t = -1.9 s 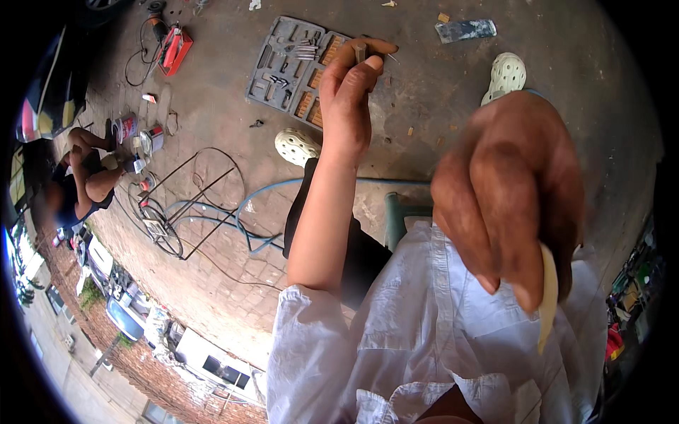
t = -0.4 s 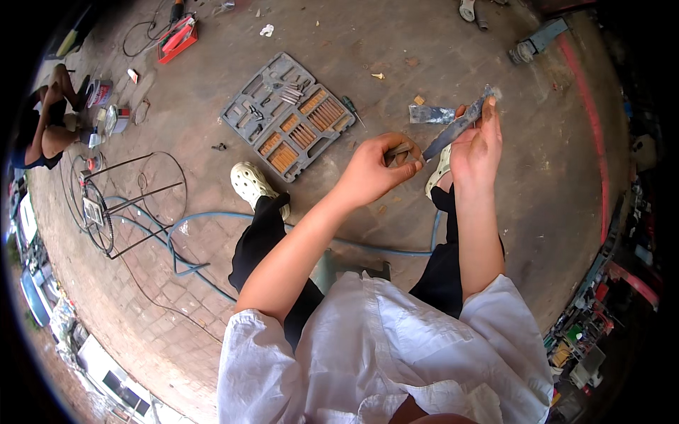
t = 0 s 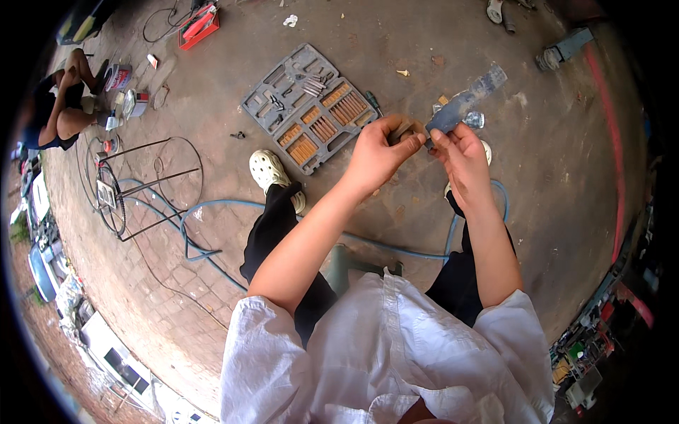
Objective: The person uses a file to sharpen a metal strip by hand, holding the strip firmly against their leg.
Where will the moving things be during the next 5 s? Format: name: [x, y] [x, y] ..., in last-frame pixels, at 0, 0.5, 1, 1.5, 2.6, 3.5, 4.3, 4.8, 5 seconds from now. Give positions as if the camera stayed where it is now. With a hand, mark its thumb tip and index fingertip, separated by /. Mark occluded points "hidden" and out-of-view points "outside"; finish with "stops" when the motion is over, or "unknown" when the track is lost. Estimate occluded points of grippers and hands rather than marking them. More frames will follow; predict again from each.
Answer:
gray and yellow sandpaper strip: [464, 102] [453, 117] [476, 132] [488, 122] [480, 123] [465, 134] [472, 122] [478, 149] [437, 201]
short metal rod: [400, 130] [404, 132] [393, 128] [400, 131] [400, 139] [398, 140] [396, 134] [387, 128] [384, 127]
left hand: [422, 141]/[418, 138] [432, 150]/[423, 133] [421, 138]/[414, 128] [402, 143]/[413, 133] [388, 110]/[402, 149] [416, 137]/[415, 120] [418, 138]/[415, 126] [415, 135]/[410, 131] [416, 128]/[413, 129]
right hand: [438, 131]/[435, 127] [447, 132]/[440, 134] [443, 134]/[440, 138] [462, 123]/[453, 121] [453, 126]/[442, 127] [442, 125]/[430, 128] [441, 128]/[444, 119] [431, 143]/[433, 133] [425, 148]/[427, 139]

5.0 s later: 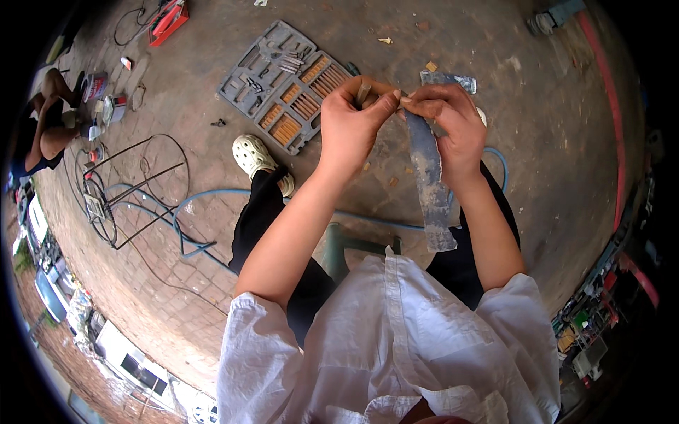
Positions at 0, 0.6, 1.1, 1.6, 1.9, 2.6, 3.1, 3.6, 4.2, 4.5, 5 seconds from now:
gray and yellow sandpaper strip: [429, 175] [404, 166] [469, 104] [473, 102] [468, 96] [480, 100] [477, 101] [462, 101] [463, 110] [461, 112] [458, 113]
short metal rod: [362, 95] [366, 94] [369, 94] [375, 88] [397, 100] [421, 125] [413, 122] [410, 127] [411, 135] [412, 139] [409, 140]
left hand: [398, 94]/[395, 95] [394, 91]/[403, 93] [406, 93]/[405, 92] [398, 91]/[397, 93] [413, 107]/[400, 100] [439, 144]/[424, 122] [407, 88]/[419, 130] [410, 91]/[418, 135] [421, 106]/[414, 147] [418, 102]/[411, 149] [415, 104]/[413, 150]
right hand: [410, 116]/[412, 105] [416, 109]/[420, 99] [423, 99]/[424, 91] [420, 96]/[420, 88] [433, 95]/[425, 88] [451, 95]/[439, 89] [441, 99]/[432, 94] [429, 118]/[426, 115] [427, 134]/[421, 128] stops

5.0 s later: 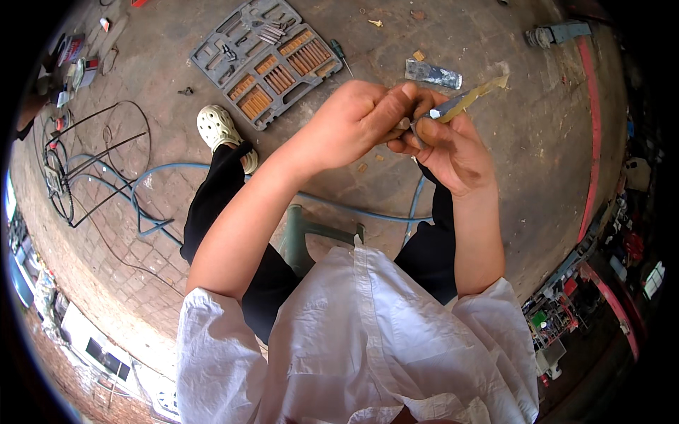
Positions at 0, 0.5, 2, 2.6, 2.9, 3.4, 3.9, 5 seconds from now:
short metal rod: [402, 124] [403, 128] [392, 131] [399, 130] [398, 131] [394, 133] [397, 127] [386, 137]
left hand: [418, 85]/[404, 136] [423, 93]/[402, 138] [410, 92]/[395, 137] [420, 91]/[396, 136] [418, 93]/[392, 134] [410, 98]/[388, 131] [413, 95]/[389, 134] [408, 112]/[363, 154]
right hand: [424, 118]/[415, 114] [417, 125]/[408, 113] [421, 128]/[414, 119] [411, 123]/[408, 114] [408, 121]/[405, 111] [408, 129]/[405, 113] [405, 125]/[405, 110] [446, 150]/[439, 124]

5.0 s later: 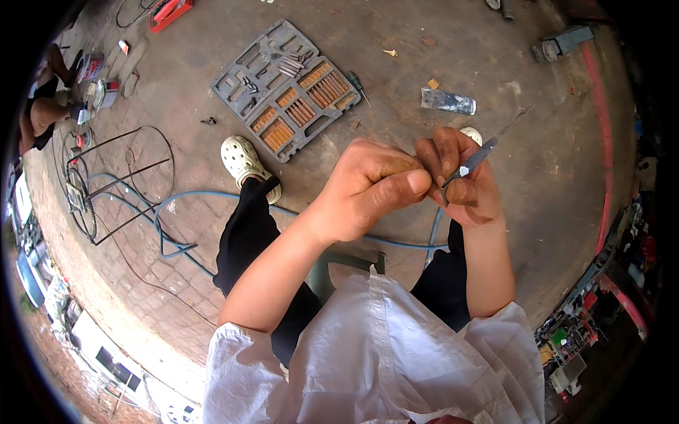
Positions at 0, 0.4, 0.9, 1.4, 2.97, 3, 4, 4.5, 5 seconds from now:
gray and yellow sandpaper strip: [481, 154] [478, 159] [493, 141] [488, 135] [499, 131] [498, 132] [491, 123] [485, 120] [493, 122]
short metal rod: [406, 187] [402, 193] [420, 161] [423, 134] [426, 136] [428, 139] [414, 124] [418, 120] [422, 133]
left hand: [427, 174]/[386, 202] [416, 141]/[385, 202] [424, 128]/[421, 163] [424, 110]/[411, 130] [417, 148]/[421, 129] [415, 148]/[420, 129] [407, 137]/[410, 118] [409, 134]/[414, 111] [416, 148]/[419, 125]
right hand: [460, 200]/[454, 172] [440, 208]/[443, 178] [452, 159]/[453, 144] [448, 127]/[445, 125] [444, 118]/[436, 115] [442, 118]/[435, 116] [430, 109]/[424, 110] [444, 109]/[433, 109] [443, 118]/[435, 115]

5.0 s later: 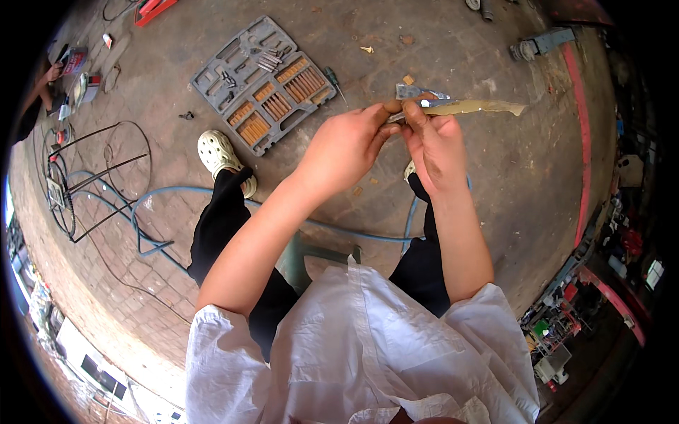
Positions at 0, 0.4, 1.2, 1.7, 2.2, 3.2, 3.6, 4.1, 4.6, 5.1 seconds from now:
short metal rod: [394, 119] [393, 113] [389, 122] [395, 123] [393, 118] [374, 121] [364, 122] [369, 107] [390, 119] [374, 100]
left hand: [387, 132]/[390, 111] [391, 128]/[386, 111] [372, 132]/[378, 121] [383, 131]/[386, 113] [386, 132]/[381, 120] [375, 90]/[368, 136] [355, 75]/[374, 135] [378, 122]/[387, 111] [388, 134]/[391, 115] [367, 80]/[383, 94]
right hand: [413, 103]/[406, 101] [426, 98]/[407, 95] [402, 103]/[392, 106] [422, 102]/[407, 103] [420, 105]/[407, 106] [426, 105]/[411, 107] [422, 108]/[408, 109] [422, 107]/[407, 106] [415, 102]/[409, 100] [405, 110]/[400, 112]

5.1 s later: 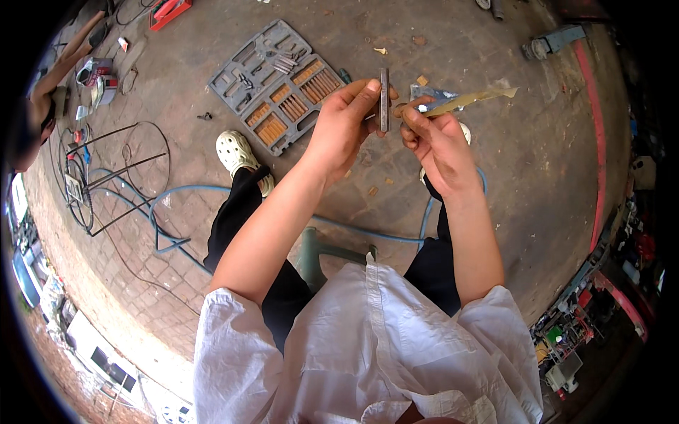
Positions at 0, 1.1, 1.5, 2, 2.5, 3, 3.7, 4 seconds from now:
gray and yellow sandpaper strip: [458, 102] [456, 100] [457, 97] [449, 137] [444, 271] [389, 288] [373, 314] [378, 313]
short metal rod: [384, 100] [391, 112] [390, 108] [358, 128] [341, 209] [295, 260] [264, 253] [264, 248]
left hand: [377, 81]/[393, 94] [364, 67]/[412, 85] [353, 68]/[417, 86] [335, 85]/[384, 98] [330, 168]/[348, 148] [246, 204]/[288, 223] [206, 187]/[266, 227] [218, 179]/[261, 221]
right hand: [414, 110]/[410, 112] [417, 103]/[409, 108] [417, 101]/[409, 108] [412, 135]/[405, 134] [359, 245]/[364, 234] [325, 281]/[330, 265] [287, 274]/[306, 274] [288, 259]/[309, 267]

